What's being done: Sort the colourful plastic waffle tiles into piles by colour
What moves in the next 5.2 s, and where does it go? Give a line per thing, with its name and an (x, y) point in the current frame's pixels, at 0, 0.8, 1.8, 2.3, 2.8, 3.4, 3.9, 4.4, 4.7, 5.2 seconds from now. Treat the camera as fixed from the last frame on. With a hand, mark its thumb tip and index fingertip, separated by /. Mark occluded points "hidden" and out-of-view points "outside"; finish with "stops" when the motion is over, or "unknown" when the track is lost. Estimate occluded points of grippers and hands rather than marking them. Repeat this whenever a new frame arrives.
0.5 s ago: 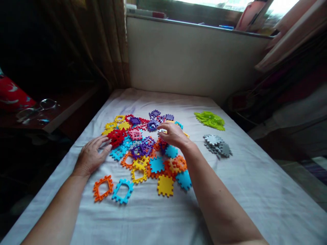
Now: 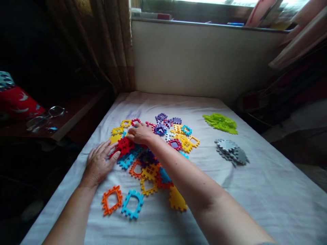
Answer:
grey waffle tile: hidden (131, 140) (216, 133) (222, 145) (230, 144) (240, 142) hidden hidden hidden hidden
right hand: (127, 136)/(129, 132) (146, 130)/(143, 129) (217, 129)/(214, 128) (213, 138)/(214, 130) (226, 140)/(223, 137) (183, 124)/(185, 117) (153, 123)/(155, 119) (131, 121)/(132, 114) (114, 134)/(118, 128) (176, 127)/(177, 123)

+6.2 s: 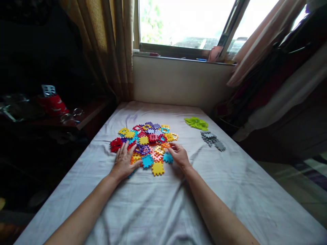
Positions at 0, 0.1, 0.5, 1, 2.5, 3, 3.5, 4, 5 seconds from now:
solid yellow tile: (158, 169) (158, 169) (155, 155) stops
yellow window tile: hidden hidden hidden hidden (161, 148) (170, 148) (166, 161) (166, 161) hidden
orange window tile: (168, 149) (168, 149) (168, 149) (169, 147) (191, 151) stops
orange waffle tile: hidden hidden hidden hidden hidden (160, 149) (160, 149) (169, 145) (190, 149)
left hand: (140, 161)/(135, 146) (146, 160)/(141, 145) (155, 160)/(153, 149) (124, 146)/(125, 143) (117, 146)/(118, 144) stops
right hand: (169, 148)/(168, 145) (174, 146)/(172, 144) (177, 147)/(174, 146) (168, 152)/(170, 146) (161, 151)/(162, 147) (169, 152)/(170, 146) (164, 155)/(165, 150) (170, 149)/(171, 144) (154, 160)/(157, 153)

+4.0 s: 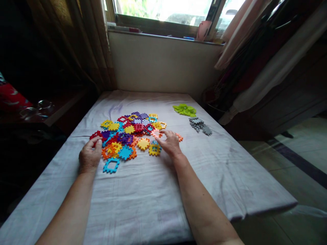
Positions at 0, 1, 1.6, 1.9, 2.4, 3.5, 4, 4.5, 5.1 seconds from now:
orange arch-frame tile: (108, 153) (108, 153) (108, 153) (108, 153) (108, 153) (108, 153) (109, 151) (115, 147) (131, 151)
solid yellow tile: (144, 144) (143, 145) (147, 151) (145, 155) stops
solid light blue tile: (125, 152) (125, 152) (125, 152) (125, 152) (122, 151) hidden hidden (89, 151) (89, 151)
orange waffle tile: (156, 134) (178, 136) (178, 136) (178, 136) (178, 136) (178, 136) (178, 136) hidden hidden
orange frame tile: hidden hidden (144, 143) (144, 143) (148, 139) (177, 135) (177, 135) hidden hidden
orange waffle tile: (132, 153) (132, 153) (132, 153) (132, 153) (132, 153) (128, 154) (148, 136) (184, 136) (183, 136)
left hand: (100, 140)/(101, 138) (100, 141)/(101, 139) (100, 141)/(102, 139) (100, 141)/(101, 139) (126, 152)/(127, 143) (100, 149)/(99, 141) (114, 154)/(108, 147) (120, 150)/(115, 140) (134, 156)/(129, 138)
right hand: (158, 138)/(159, 133) (141, 151)/(144, 144) (150, 155)/(148, 151) (148, 147)/(146, 147) (153, 138)/(149, 135) (130, 157)/(129, 150) (148, 142)/(151, 135) (184, 136)/(188, 136) (139, 146)/(139, 146)

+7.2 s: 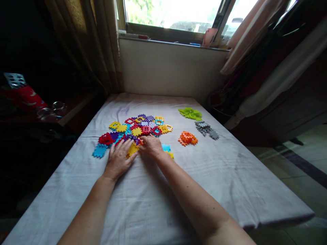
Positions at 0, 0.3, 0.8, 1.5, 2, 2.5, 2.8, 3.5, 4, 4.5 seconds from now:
solid yellow tile: (133, 149) (127, 151) (118, 154) hidden hidden hidden hidden hidden (101, 167) (101, 167)
orange waffle tile: (139, 142) (139, 144) (185, 134) (187, 136) hidden hidden hidden hidden hidden hidden
orange frame tile: hidden hidden (136, 146) (136, 145) (166, 133) (185, 137) (188, 137) hidden hidden hidden
orange arch-frame tile: hidden hidden (125, 143) (125, 143) (125, 143) (125, 143) (125, 143) (139, 142) (193, 139) (191, 141)
left hand: (134, 152)/(133, 143) (129, 153)/(128, 146) (120, 153)/(118, 146) (116, 152)/(110, 154) (123, 152)/(123, 148) (123, 152)/(124, 148) (126, 154)/(127, 152) (124, 152)/(125, 151) (127, 153)/(129, 150) (139, 146)/(140, 139)
right hand: (140, 145)/(139, 140) (144, 146)/(142, 142) (187, 133)/(187, 133) (138, 151)/(137, 147) (169, 132)/(168, 134) (189, 135)/(187, 135) (165, 137)/(163, 139) (144, 140)/(142, 141) (201, 137)/(197, 138) (200, 139)/(197, 138)

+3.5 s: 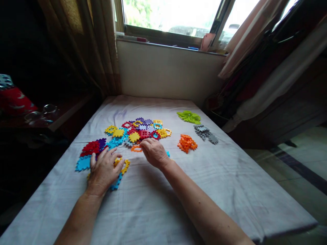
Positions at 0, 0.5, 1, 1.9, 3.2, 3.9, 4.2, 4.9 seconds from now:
orange arch-frame tile: (137, 148) (193, 144) (190, 145) (190, 145) hidden hidden hidden hidden
orange frame tile: hidden (143, 141) (143, 141) (145, 141) (174, 151) (188, 148) stops
left hand: (121, 159)/(121, 158) (124, 160)/(126, 157) (136, 152)/(138, 144) (143, 151)/(143, 145) (169, 149)/(170, 149) (149, 141)/(149, 138) (148, 143)/(148, 142) (153, 142)/(149, 139)
right hand: (142, 146)/(140, 147) (201, 142)/(197, 142) (200, 143)/(197, 142) (198, 144)/(195, 143) (176, 147)/(174, 146) (193, 143)/(190, 143) stops

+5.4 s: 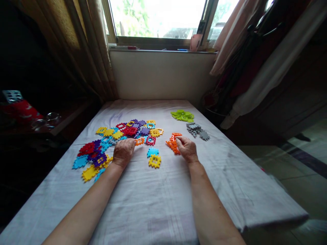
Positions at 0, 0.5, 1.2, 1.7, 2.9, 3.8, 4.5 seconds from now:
light blue arch-frame tile: (100, 175) (100, 175) (100, 175) (100, 175) (100, 175) (100, 175) (114, 162)
yellow arch-frame tile: (107, 161) (107, 161) (107, 161) (107, 161) (107, 161) (106, 164) (115, 158)
orange window tile: (139, 142) (170, 139) (175, 143) stops
left hand: (136, 142)/(135, 143) (155, 145)/(155, 139) (141, 139)/(135, 141) (139, 134)/(138, 128) (123, 145)/(121, 137) (110, 170)/(107, 150) (123, 163)/(120, 148)
right hand: (175, 140)/(173, 138) (175, 139)/(173, 140) (184, 138)/(184, 143) (180, 137)/(179, 142) (177, 138)/(176, 141) (170, 141)/(170, 141) (166, 144)/(171, 133)

